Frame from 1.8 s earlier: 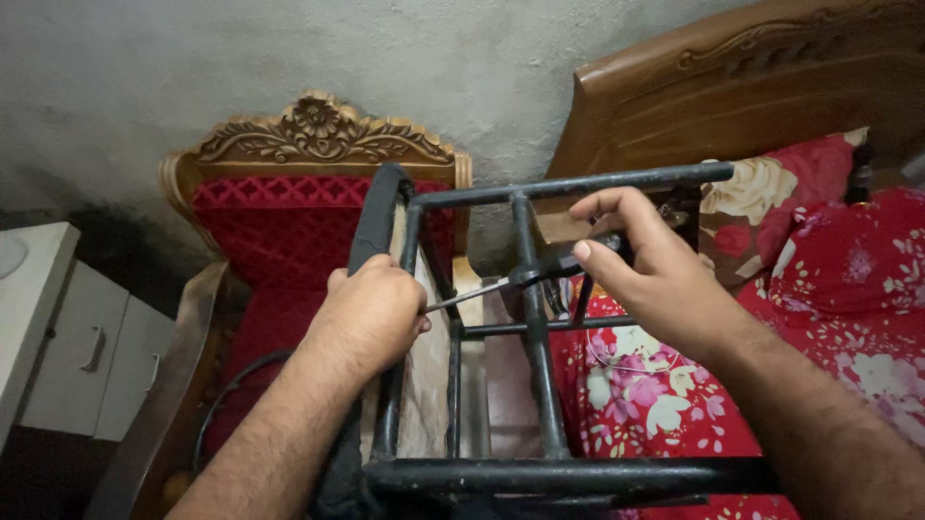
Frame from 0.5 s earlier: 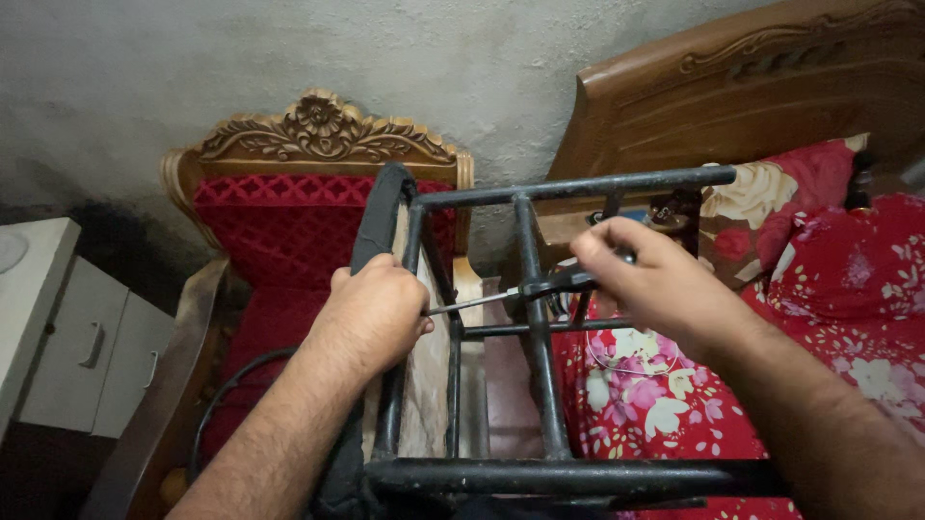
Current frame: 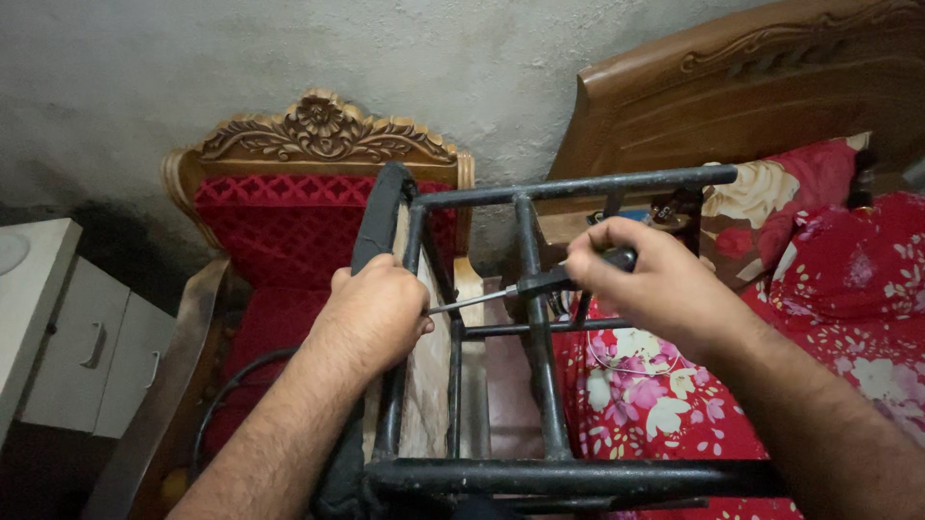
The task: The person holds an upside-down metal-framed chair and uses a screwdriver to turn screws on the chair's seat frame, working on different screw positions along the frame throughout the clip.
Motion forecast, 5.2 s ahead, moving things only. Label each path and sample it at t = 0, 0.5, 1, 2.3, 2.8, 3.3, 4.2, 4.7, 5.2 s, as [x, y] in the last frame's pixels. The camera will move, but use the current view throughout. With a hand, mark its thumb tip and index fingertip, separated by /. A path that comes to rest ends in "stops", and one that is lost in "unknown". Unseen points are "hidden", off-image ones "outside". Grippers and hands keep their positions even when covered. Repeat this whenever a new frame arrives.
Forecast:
right hand: [574, 262]/[581, 266] [584, 276]/[587, 254] [591, 236]/[582, 249] [582, 259]/[588, 267] [576, 267]/[578, 243] [573, 272]/[581, 246] [578, 271]/[571, 241] [587, 268]/[581, 249] [593, 269]/[589, 260]

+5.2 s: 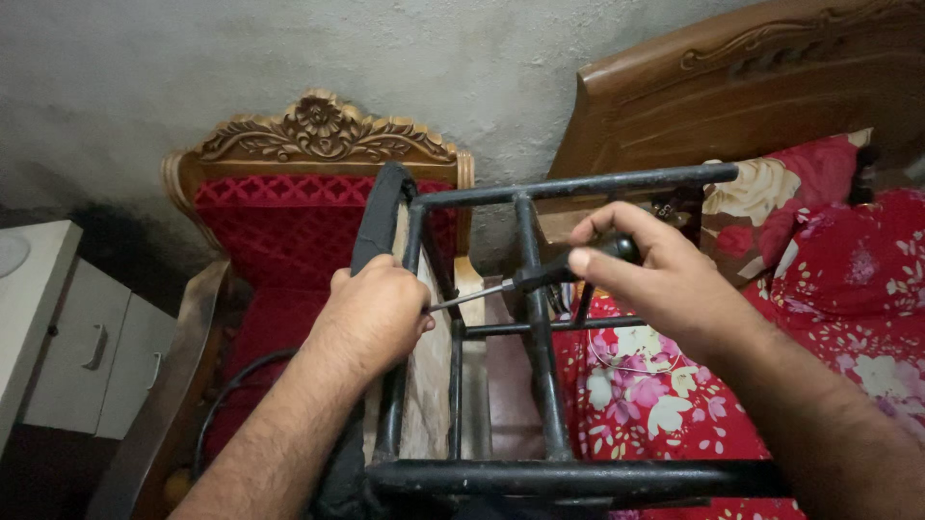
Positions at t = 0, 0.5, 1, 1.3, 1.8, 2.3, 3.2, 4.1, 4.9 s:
right hand: [594, 267]/[589, 258] [585, 257]/[588, 264] [588, 263]/[587, 275] [583, 263]/[577, 226] [596, 255]/[586, 225] [586, 276]/[577, 225] [587, 267]/[579, 222] [587, 262]/[586, 231] [596, 253]/[593, 257]

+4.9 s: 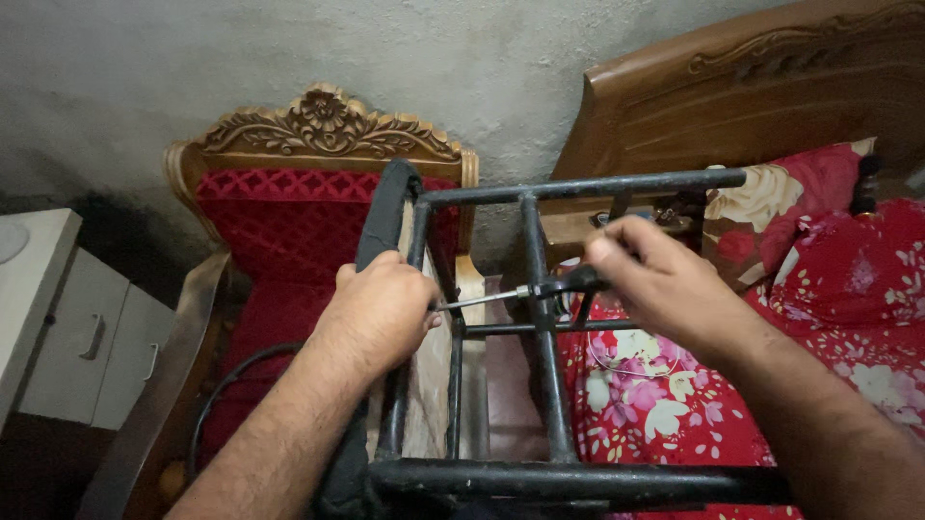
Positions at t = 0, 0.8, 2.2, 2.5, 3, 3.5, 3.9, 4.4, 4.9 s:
right hand: [600, 256]/[597, 259] [597, 268]/[585, 236] [604, 261]/[595, 230] [601, 238]/[579, 258] [591, 231]/[569, 254] [592, 246]/[575, 252] [599, 246]/[581, 245] [595, 250]/[580, 261] [594, 249]/[583, 259]

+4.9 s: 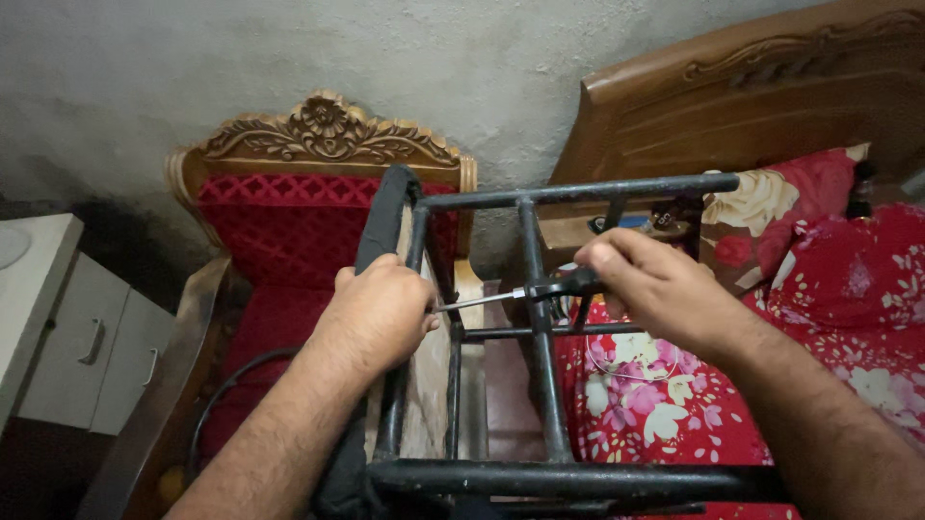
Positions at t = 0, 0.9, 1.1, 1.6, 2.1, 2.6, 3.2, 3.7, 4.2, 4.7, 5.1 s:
right hand: [591, 253]/[580, 263] [594, 298]/[588, 219] [597, 240]/[575, 242] [586, 245]/[566, 239] [588, 246]/[572, 241] [590, 261]/[585, 236] [588, 257]/[590, 204] [589, 271]/[586, 228] [582, 275]/[576, 231] [582, 274]/[578, 226] [587, 261]/[587, 226]

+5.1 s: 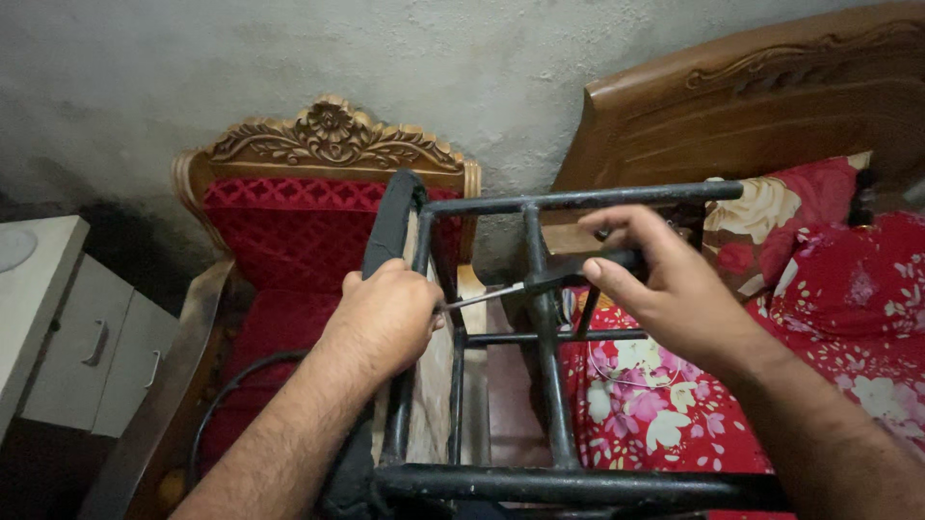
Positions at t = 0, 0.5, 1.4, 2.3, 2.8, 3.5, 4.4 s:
right hand: [592, 268]/[591, 232] [603, 270]/[600, 242] [595, 279]/[595, 229] [604, 278]/[602, 237] [590, 286]/[583, 241] [588, 257]/[573, 269] [588, 244]/[584, 251]

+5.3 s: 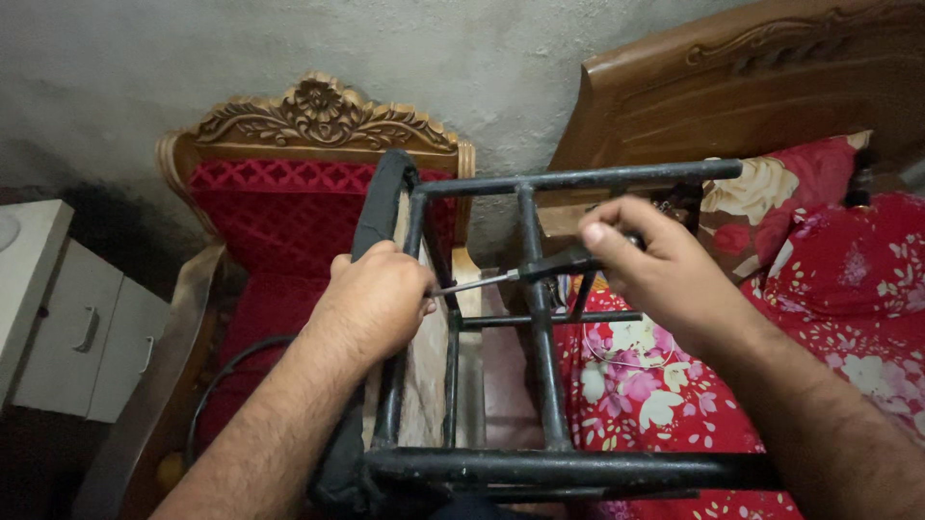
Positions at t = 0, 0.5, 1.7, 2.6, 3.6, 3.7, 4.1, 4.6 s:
right hand: [587, 230]/[580, 236] [596, 244]/[592, 224] [586, 233]/[573, 245] [584, 234]/[578, 238] [602, 212]/[584, 243] [600, 245]/[591, 240] [593, 235]/[580, 244] [595, 246]/[598, 226]

